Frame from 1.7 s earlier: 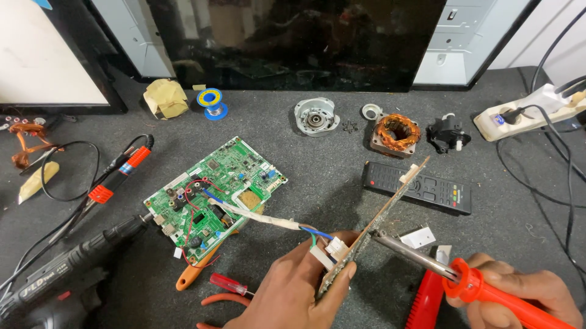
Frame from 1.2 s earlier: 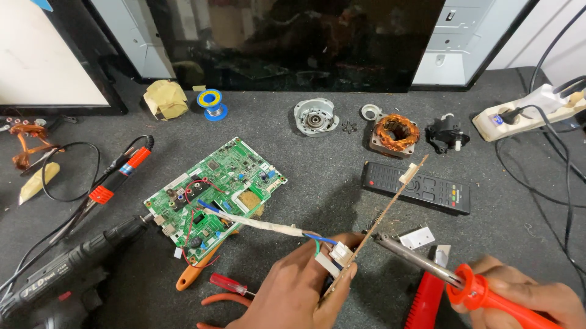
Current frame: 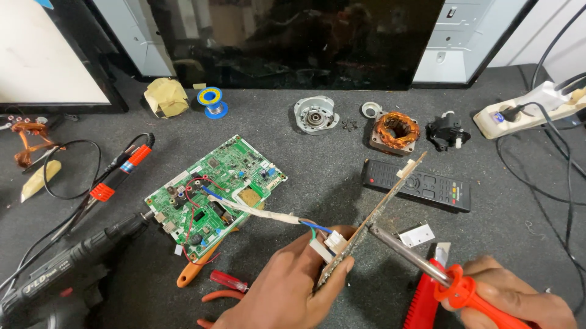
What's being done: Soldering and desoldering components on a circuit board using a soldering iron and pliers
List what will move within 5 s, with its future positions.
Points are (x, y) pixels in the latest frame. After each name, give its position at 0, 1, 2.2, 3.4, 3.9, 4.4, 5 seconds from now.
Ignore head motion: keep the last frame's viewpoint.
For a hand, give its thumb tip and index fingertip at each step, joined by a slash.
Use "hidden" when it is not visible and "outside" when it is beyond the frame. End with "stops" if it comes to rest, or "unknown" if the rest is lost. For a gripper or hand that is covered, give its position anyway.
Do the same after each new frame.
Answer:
orange-red soldering iron: (457, 289) (453, 288) (455, 252) (459, 270) (453, 286) (456, 282) (457, 281)
right hand: (477, 315)/(471, 280) (462, 312)/(470, 275) (481, 258)/(470, 252) (489, 299)/(481, 273) (457, 305)/(467, 317) (468, 312)/(478, 266) (470, 312)/(481, 267)

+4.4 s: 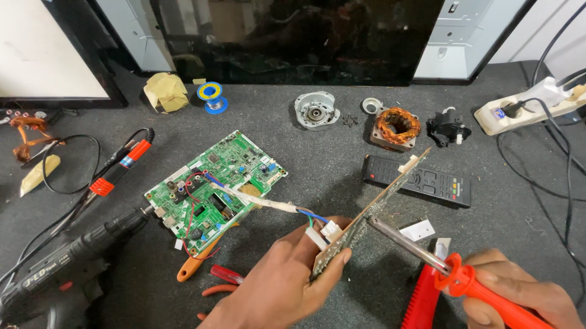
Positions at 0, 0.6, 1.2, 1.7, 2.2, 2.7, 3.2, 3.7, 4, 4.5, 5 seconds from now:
brown circuit board with white cable: (366, 216) (367, 217) (370, 221) (370, 220) (372, 215) (365, 210) (366, 216) (379, 221) stops
orange-red soldering iron: (456, 277) (457, 277) (464, 281) (467, 267) (483, 264) (458, 258) (461, 264) (481, 269) (485, 269) (489, 279) (484, 266)
left hand: (344, 257)/(348, 226) (344, 257)/(348, 225) (348, 262)/(351, 227) (345, 262)/(350, 228) (346, 259)/(350, 223) (340, 257)/(340, 219) (345, 257)/(348, 227) (351, 264)/(353, 237) (353, 262)/(359, 235) (356, 263)/(359, 236) (353, 265)/(355, 234)
right hand: (467, 307)/(478, 261) (470, 307)/(481, 262) (476, 306)/(504, 277) (497, 296)/(496, 271) (525, 296)/(515, 273) (481, 289)/(489, 263) (487, 295)/(494, 271) (526, 299)/(521, 279) (533, 302)/(526, 278) (524, 291)/(516, 284) (534, 300)/(525, 273)

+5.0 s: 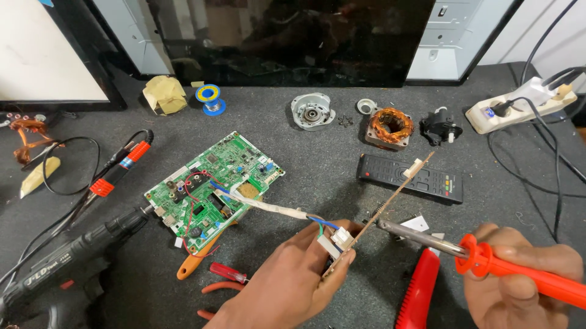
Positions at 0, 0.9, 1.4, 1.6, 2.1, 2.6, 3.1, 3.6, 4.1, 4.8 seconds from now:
orange-red soldering iron: (474, 257) (468, 245) (469, 246) (469, 246) (470, 246) (478, 249) (470, 258) (474, 259) stops
right hand: (521, 287)/(513, 262) (513, 266)/(500, 245) (514, 267)/(502, 249) (513, 267)/(507, 251) (513, 267)/(508, 251) (523, 280)/(518, 258) (510, 291)/(514, 270) (515, 289)/(518, 271) (513, 295)/(514, 274) (513, 295)/(513, 274)

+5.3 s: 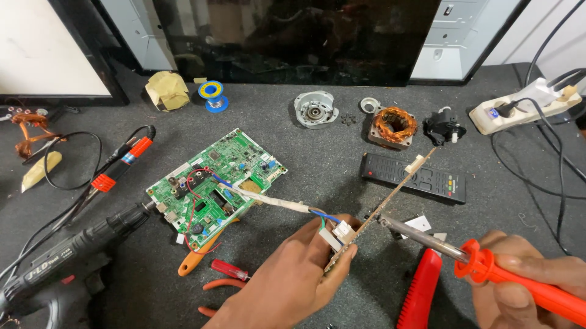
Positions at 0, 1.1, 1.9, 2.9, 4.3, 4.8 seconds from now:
orange-red soldering iron: (475, 262) (455, 244) (473, 245) (460, 259) (462, 270) (467, 274)
left hand: (352, 254)/(351, 232) (345, 254)/(346, 225) (346, 253)/(346, 217) (350, 254)/(347, 220) stops
right hand: (511, 294)/(517, 276) (482, 268)/(485, 246) (505, 273)/(508, 251) (482, 285)/(499, 270) (487, 292)/(497, 277) (493, 302)/(496, 271)

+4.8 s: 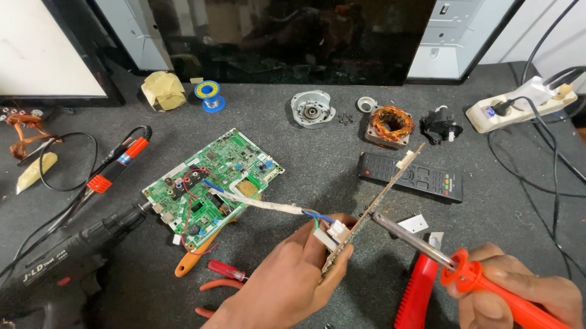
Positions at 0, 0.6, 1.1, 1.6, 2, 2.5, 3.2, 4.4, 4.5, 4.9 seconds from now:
brown circuit board with white cable: (370, 212) (373, 211) (370, 212) (372, 213) (378, 218) (389, 223) stops
orange-red soldering iron: (462, 273) (468, 278) (461, 284) (454, 295) (469, 277) (503, 293) (485, 289) (499, 303) (499, 304) (495, 301)
left hand: (348, 253)/(345, 221) (350, 255)/(350, 224) (351, 255)/(346, 219) (355, 256)/(349, 219) (351, 266)/(353, 228) (352, 273)/(370, 240) (350, 280)/(361, 253) (344, 276)/(369, 247) (345, 277)/(369, 242) (348, 273)/(364, 242)
right hand: (489, 301)/(492, 270) (493, 299)/(464, 294) (472, 323)/(495, 283) (484, 310)/(469, 324) (487, 295)/(464, 300) (537, 297)/(520, 292) (501, 300)/(490, 313) (501, 325)/(525, 286) (500, 324)/(524, 289) (504, 323)/(514, 286)

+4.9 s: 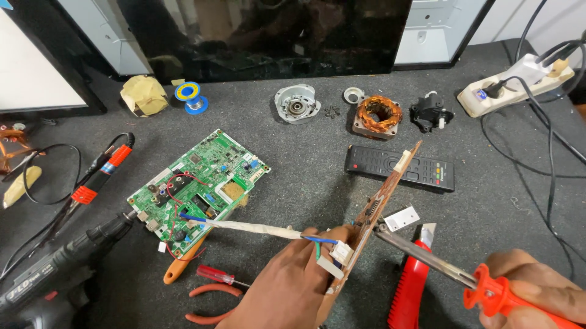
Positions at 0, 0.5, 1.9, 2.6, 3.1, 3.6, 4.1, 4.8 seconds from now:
brown circuit board with white cable: (372, 219) (367, 214) (389, 268) (384, 268) (384, 266) (379, 269) (376, 270) (392, 257)
orange-red soldering iron: (488, 292) (574, 284) (432, 206) (421, 209) (419, 206) (409, 209) (407, 201) (438, 187)
left hand: (336, 271)/(350, 239) (338, 264)/(342, 227) (424, 295)/(428, 291) (416, 292)/(411, 288) (409, 291)/(413, 288) (413, 290)/(412, 290) (411, 285)/(410, 277) outside/(392, 268)
right hand: (498, 313)/(507, 275) (567, 263)/outside (421, 239)/(435, 219) (412, 245)/(420, 224) (411, 242)/(421, 220) (403, 243)/(409, 223) (401, 237)/(410, 211) (424, 224)/(442, 198)

